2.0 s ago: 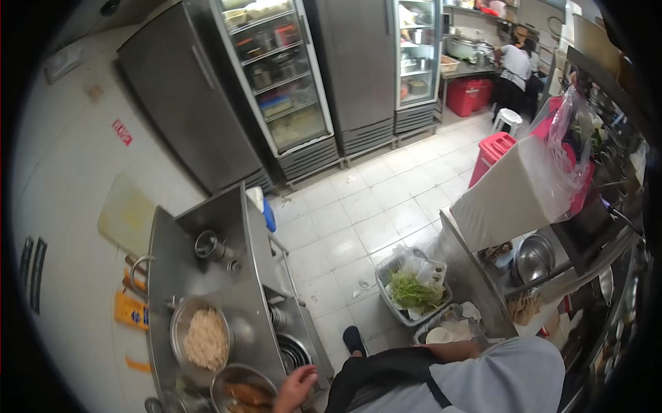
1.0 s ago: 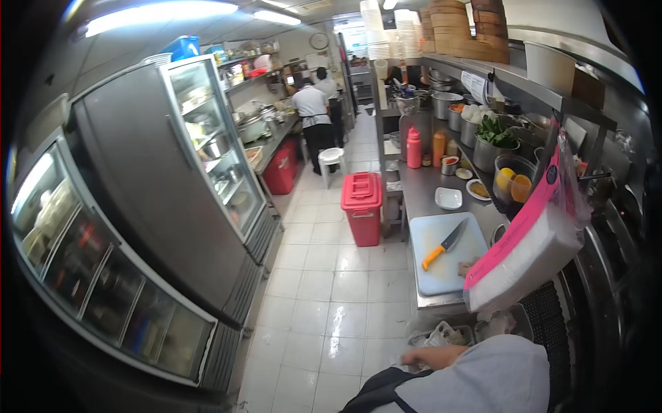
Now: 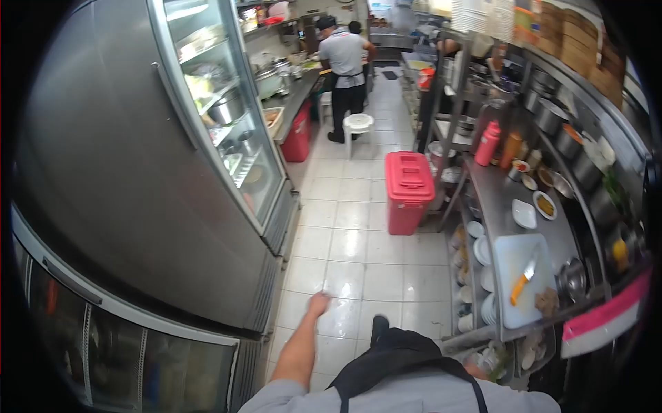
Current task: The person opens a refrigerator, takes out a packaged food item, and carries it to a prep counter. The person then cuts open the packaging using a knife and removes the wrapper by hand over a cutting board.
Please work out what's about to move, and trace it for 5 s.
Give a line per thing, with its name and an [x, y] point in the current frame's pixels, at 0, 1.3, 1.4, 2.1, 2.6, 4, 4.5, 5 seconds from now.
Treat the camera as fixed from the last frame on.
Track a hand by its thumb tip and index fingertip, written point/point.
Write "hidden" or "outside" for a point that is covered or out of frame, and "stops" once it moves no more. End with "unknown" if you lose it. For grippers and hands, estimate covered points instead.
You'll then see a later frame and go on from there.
glass refrigerator door: [219, 108] [219, 108] [219, 108] [210, 96] [219, 92] [239, 100] hidden hidden
small square food package: hidden hidden hidden hidden hidden [329, 97] [342, 107] [358, 121]
left hand: [330, 296]/[326, 294] [267, 157]/[264, 163] [262, 106]/[258, 111] [263, 80]/[263, 87] [303, 95]/[307, 102] [278, 85]/[277, 92] unknown
right hand: [456, 351]/[455, 355] [394, 193]/[396, 197] [397, 188]/[398, 191] [366, 132]/[366, 133] [246, 59]/[238, 57] [329, 100]/[326, 105] unknown

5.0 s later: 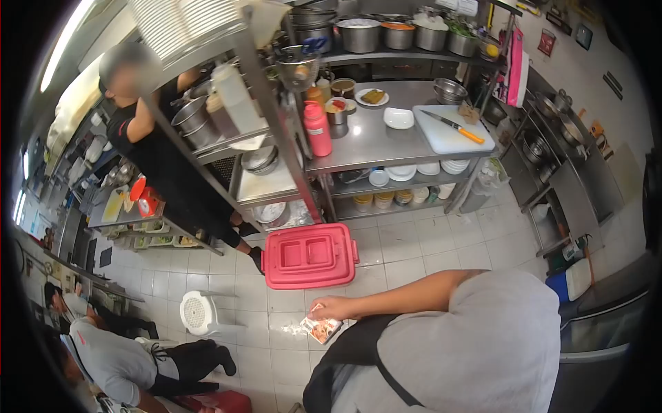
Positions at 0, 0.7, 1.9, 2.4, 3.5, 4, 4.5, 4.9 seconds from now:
small square food package: [322, 325] [445, 213] [473, 135] [473, 135] [479, 128] stops
orange-handled knife: [454, 126] [454, 126] [494, 132] [492, 138] [499, 121] [504, 114] [512, 136] [502, 125]
brown wiping cloth: [470, 113] [470, 113] [470, 113] [470, 113] [488, 102] [483, 89] [475, 102] [475, 102]
left hand: [214, 411]/[202, 412] [442, 203]/[441, 205] [470, 131]/[464, 129] [477, 139]/[468, 129] [490, 104]/[483, 100] [487, 93]/[481, 93] [479, 88]/[468, 86] [486, 109]/[484, 116]
right hand: [309, 318]/[311, 319] [475, 199]/[475, 196] [506, 140]/[507, 142] [505, 145]/[504, 145] [503, 123]/[504, 127] [514, 121]/[513, 117] [521, 144]/[522, 143] [515, 133]/[513, 126]

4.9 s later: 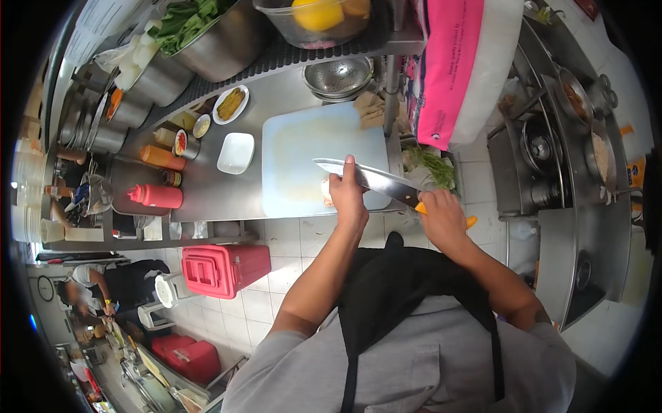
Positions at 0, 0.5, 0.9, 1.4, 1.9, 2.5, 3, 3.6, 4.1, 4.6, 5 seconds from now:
orange-handled knife: [393, 189] [384, 194] [412, 187] [383, 192] [370, 197] stops
left hand: [350, 158]/[353, 164] [341, 163]/[340, 168] [318, 184]/[308, 175] [332, 185]/[327, 176] [339, 183]/[337, 178] stops
right hand: [423, 211]/[422, 197] [414, 216]/[412, 206] [423, 216]/[429, 205] [410, 219]/[411, 214] [395, 217]/[396, 212] [394, 217]/[395, 213] [394, 217]/[394, 212] [395, 218]/[395, 214] [397, 217]/[397, 215] [395, 216]/[395, 214] [394, 216]/[392, 211]

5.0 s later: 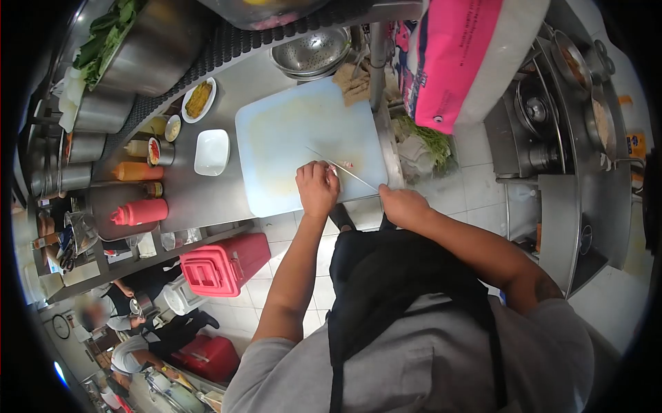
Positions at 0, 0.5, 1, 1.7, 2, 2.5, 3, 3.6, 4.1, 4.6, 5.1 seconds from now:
orange-handled knife: [363, 182] [382, 193] [393, 183] [392, 187] [390, 189] [389, 189] [389, 189] [389, 188] [388, 189] [376, 190] [373, 193]
thin strip of plastic wrapper: [346, 164] [346, 164] [360, 147] stops
left hand: [330, 172]/[326, 165] [333, 174]/[317, 164] [333, 191]/[311, 164] [336, 184]/[313, 154] [342, 184]/[319, 161] [334, 180]/[315, 159] [344, 190]/[314, 167] [344, 172]/[322, 164] [320, 181]/[309, 174] [333, 171]/[330, 165] [333, 169]/[329, 167]
right hand: [392, 202]/[390, 196] [412, 213]/[409, 206] [420, 209]/[419, 202] [415, 210]/[420, 206] [414, 212]/[417, 207] [412, 212]/[418, 207] [413, 212]/[417, 209] [412, 213]/[417, 210] [413, 212]/[417, 209] [404, 212]/[404, 206] [400, 217]/[400, 210]

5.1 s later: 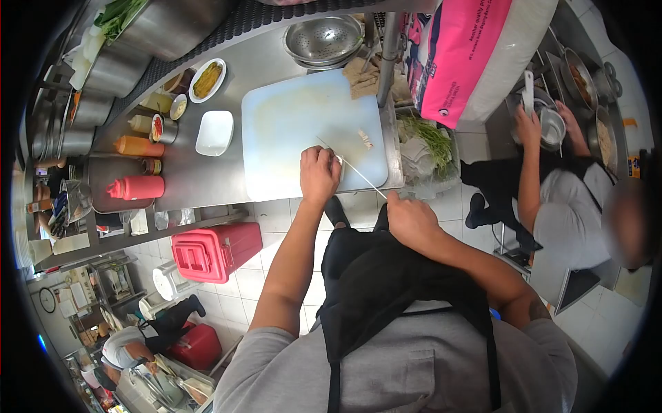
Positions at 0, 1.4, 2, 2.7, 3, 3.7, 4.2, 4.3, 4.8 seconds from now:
orange-handled knife: [372, 185] [370, 196] [371, 194] [377, 190] [408, 181] [393, 185] [377, 188] stops
left hand: [335, 159]/[331, 156] [335, 159]/[331, 153] [336, 159]/[332, 155] [333, 156]/[327, 151] [339, 178]/[318, 149] [341, 170]/[315, 148] [331, 156]/[328, 151] stops
right hand: [398, 211]/[398, 205] [392, 222]/[391, 218] [392, 220]/[390, 216] [396, 217]/[397, 209] [422, 207]/[426, 205] [416, 212]/[417, 205] [401, 211]/[400, 202] stops

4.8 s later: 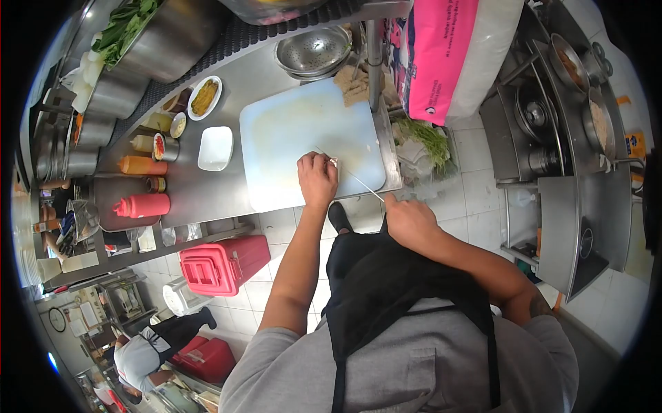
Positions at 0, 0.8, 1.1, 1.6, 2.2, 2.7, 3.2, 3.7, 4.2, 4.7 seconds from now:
orange-handled knife: [372, 192] [368, 194] [370, 196] [366, 192] [369, 190] [371, 179] [356, 176] [380, 187] [381, 186] [427, 179]
clear plastic wrapper scrap: hidden hidden hidden hidden [337, 158] [337, 158] [337, 158] [346, 153] [362, 110] [362, 110]
left hand: [329, 162]/[325, 160] [330, 164]/[326, 158] [331, 164]/[327, 158] [331, 163]/[328, 159] [332, 163]/[328, 159] [329, 162]/[326, 158] [330, 162]/[327, 158] [330, 161]/[326, 158] [336, 179]/[312, 153] [346, 126]/[323, 109]
right hand: [396, 213]/[396, 207] [389, 221]/[393, 217] [386, 223]/[394, 219] [389, 218]/[390, 214] [387, 213]/[387, 209] [398, 211]/[394, 202] [380, 199]/[379, 197] [400, 206]/[399, 202] [405, 207]/[404, 203] [437, 199]/[440, 197]

